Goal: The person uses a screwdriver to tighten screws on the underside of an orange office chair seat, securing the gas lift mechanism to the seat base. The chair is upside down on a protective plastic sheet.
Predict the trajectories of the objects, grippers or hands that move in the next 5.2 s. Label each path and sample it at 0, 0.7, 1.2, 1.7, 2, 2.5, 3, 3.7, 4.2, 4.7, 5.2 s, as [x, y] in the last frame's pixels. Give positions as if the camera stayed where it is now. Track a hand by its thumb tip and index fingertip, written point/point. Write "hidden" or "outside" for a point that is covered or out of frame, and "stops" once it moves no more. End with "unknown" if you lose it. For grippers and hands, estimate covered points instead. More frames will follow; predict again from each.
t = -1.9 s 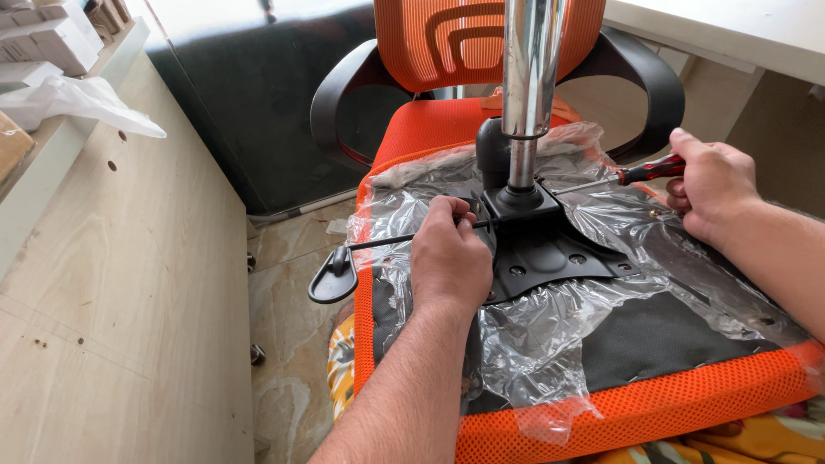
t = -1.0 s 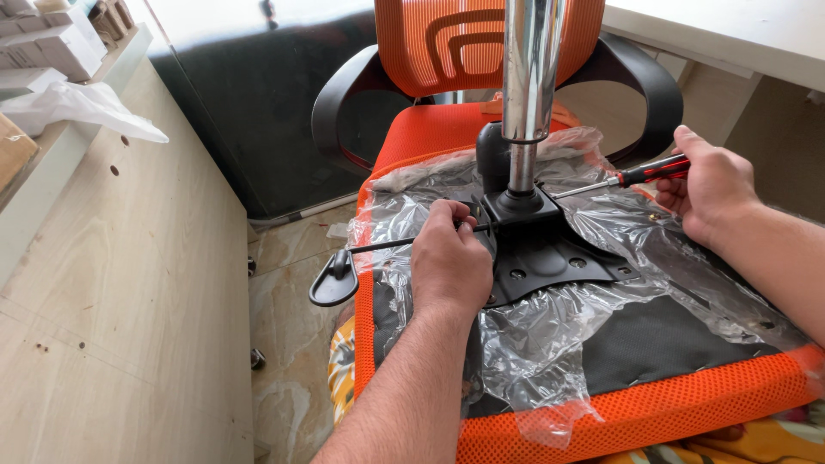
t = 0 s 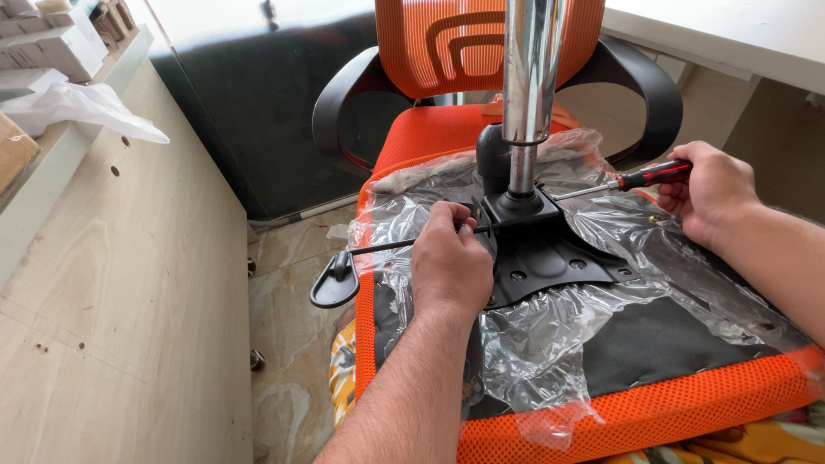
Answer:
red and black screwdriver: [625, 182] [628, 182] [625, 183] [625, 183] [625, 184] [625, 185] [625, 184] [625, 183] [620, 172] [604, 181] [599, 191]
right hand: [687, 143]/[674, 158] [686, 140]/[678, 159] [681, 149]/[665, 164] [686, 152]/[677, 163] [683, 146]/[676, 161] [680, 151]/[677, 162] [682, 139]/[678, 160] [675, 145]/[682, 160] [673, 144]/[672, 148] [622, 173]/[632, 170] [617, 181]/[630, 183]

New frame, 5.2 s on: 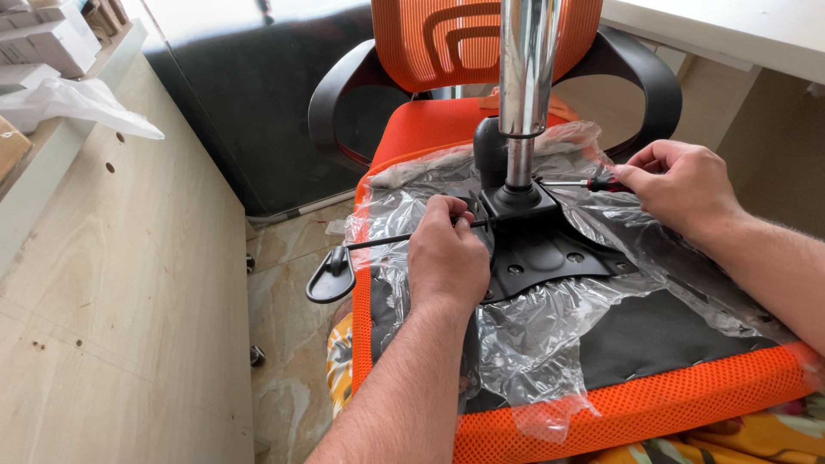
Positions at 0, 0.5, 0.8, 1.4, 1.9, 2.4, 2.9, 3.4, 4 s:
right hand: [615, 174]/[629, 176] [604, 192]/[621, 187] [606, 199]/[620, 195] [604, 206]/[619, 186] [607, 191]/[613, 196] [604, 195]/[624, 199] [601, 197]/[625, 201] [593, 206]/[603, 187] [604, 179]/[614, 177]

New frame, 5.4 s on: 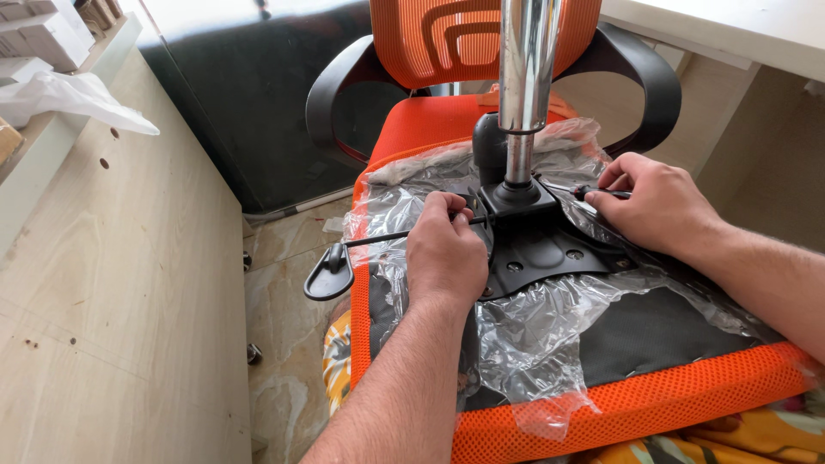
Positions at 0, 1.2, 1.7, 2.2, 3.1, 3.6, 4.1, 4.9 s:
red and black screwdriver: [583, 193] [621, 156] [631, 180] [562, 201] [564, 204] [565, 197] stops
left hand: [460, 219]/[462, 211] [466, 219]/[465, 221] [476, 223]/[471, 227] [478, 221]/[476, 226] [481, 225]/[482, 232] [502, 241]/[490, 232] [499, 238]/[488, 229] [501, 236]/[483, 235]
right hand: [592, 198]/[607, 187] [680, 115]/[700, 126] [680, 124]/[674, 143] [609, 148]/[607, 148] [601, 154]/[605, 147] [604, 152]/[622, 151] [608, 161]/[620, 148] [606, 155]/[619, 138]

